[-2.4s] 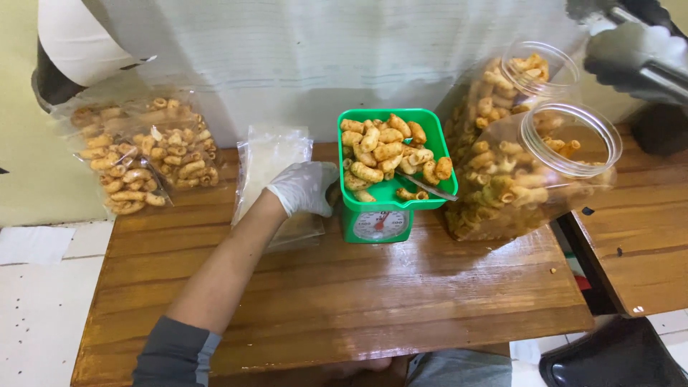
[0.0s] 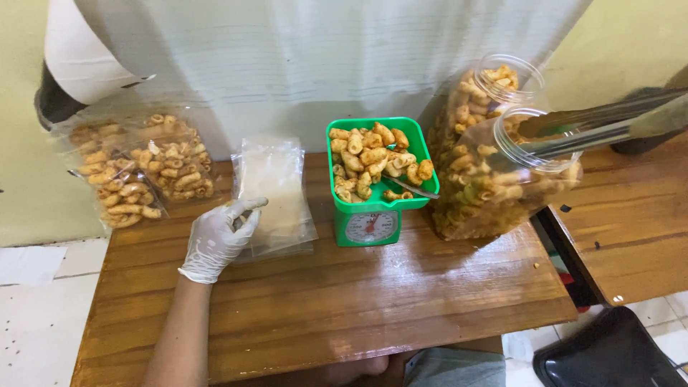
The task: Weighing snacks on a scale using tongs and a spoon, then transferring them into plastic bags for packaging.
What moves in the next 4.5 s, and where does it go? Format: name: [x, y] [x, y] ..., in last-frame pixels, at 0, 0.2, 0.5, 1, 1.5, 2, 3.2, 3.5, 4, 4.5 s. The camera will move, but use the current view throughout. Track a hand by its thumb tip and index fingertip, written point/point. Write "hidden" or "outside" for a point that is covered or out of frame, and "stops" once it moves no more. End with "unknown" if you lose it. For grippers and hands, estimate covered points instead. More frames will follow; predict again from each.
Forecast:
metal spoon: [406, 186] [406, 186] [406, 186] [406, 186] [402, 187] [416, 181] [403, 136] [410, 127] [421, 147] [425, 147]
left hand: [259, 215]/[261, 206] [259, 217]/[260, 212] [255, 216]/[264, 209] [255, 215]/[262, 205] [255, 218]/[264, 208] [260, 220]/[265, 206] [267, 225]/[264, 197] [276, 239]/[272, 203] [298, 180]/[239, 150] [293, 175]/[224, 121]

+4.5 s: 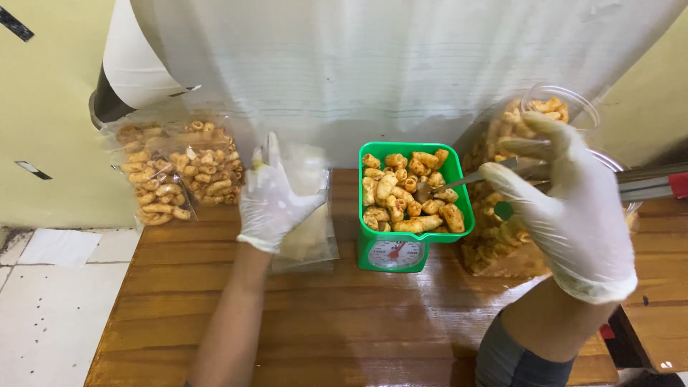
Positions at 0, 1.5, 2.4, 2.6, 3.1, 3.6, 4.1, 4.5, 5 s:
metal spoon: [469, 180] hidden hidden hidden [446, 196] [469, 195] [468, 163] [484, 139] [465, 146]
small clear plastic bag: [301, 199] [381, 211] [377, 213] [378, 214] [345, 216] [298, 186] [309, 200] [312, 201] [316, 204]
left hand: [326, 191]/[265, 133] [412, 243]/[374, 152] [416, 238]/[378, 146] [425, 237]/[379, 145] [383, 235]/[351, 186] [332, 210]/[297, 133] [335, 230]/[322, 169] [337, 229]/[324, 176] [338, 235]/[327, 179]
right hand: [488, 170]/[518, 124] [409, 204]/[410, 207] [385, 225]/[395, 184] [386, 226]/[391, 201] [432, 209]/[434, 187] [465, 195]/[477, 193] [475, 150]/[475, 135] [512, 124]/[504, 129] [483, 137]/[470, 136]

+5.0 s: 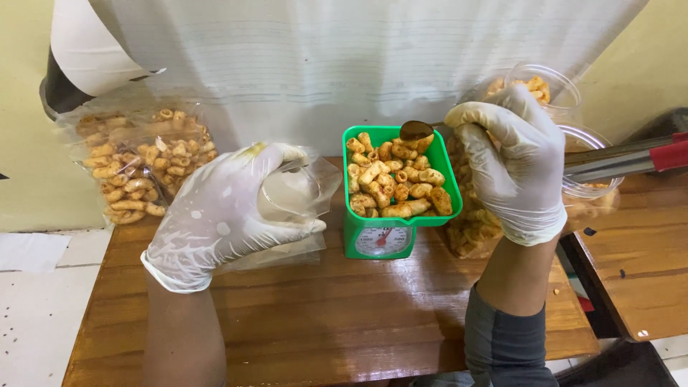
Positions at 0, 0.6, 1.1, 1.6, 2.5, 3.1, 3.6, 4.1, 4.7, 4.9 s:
metal spoon: [449, 126] [457, 113] [474, 108] [450, 119] [454, 121] [448, 126] [375, 158] [470, 130] [433, 129] [418, 132]
small clear plastic bag: [296, 193] [289, 193] [289, 193] [289, 195] [287, 196] [305, 197] [310, 194] [271, 188] [294, 198] [297, 200]
curved orange snack piece: hidden hidden hidden hidden [398, 140] [391, 141] [316, 179] hidden hidden hidden
left hand: [321, 224]/[306, 166] [315, 223]/[303, 165] [314, 223]/[301, 166] [313, 222]/[301, 166] [311, 224]/[296, 166] [332, 231]/[315, 162] [333, 234]/[322, 164] [305, 212]/[289, 151] [318, 230]/[309, 177] [321, 233]/[310, 178]
right hand: [467, 116]/[453, 116] [478, 100]/[464, 102] [505, 94]/[494, 96] [468, 105]/[453, 112] [497, 91]/[485, 97] [501, 96]/[485, 101] [426, 132]/[411, 136] [552, 117]/[531, 119] [477, 86]/[469, 100] [463, 89]/[454, 101]

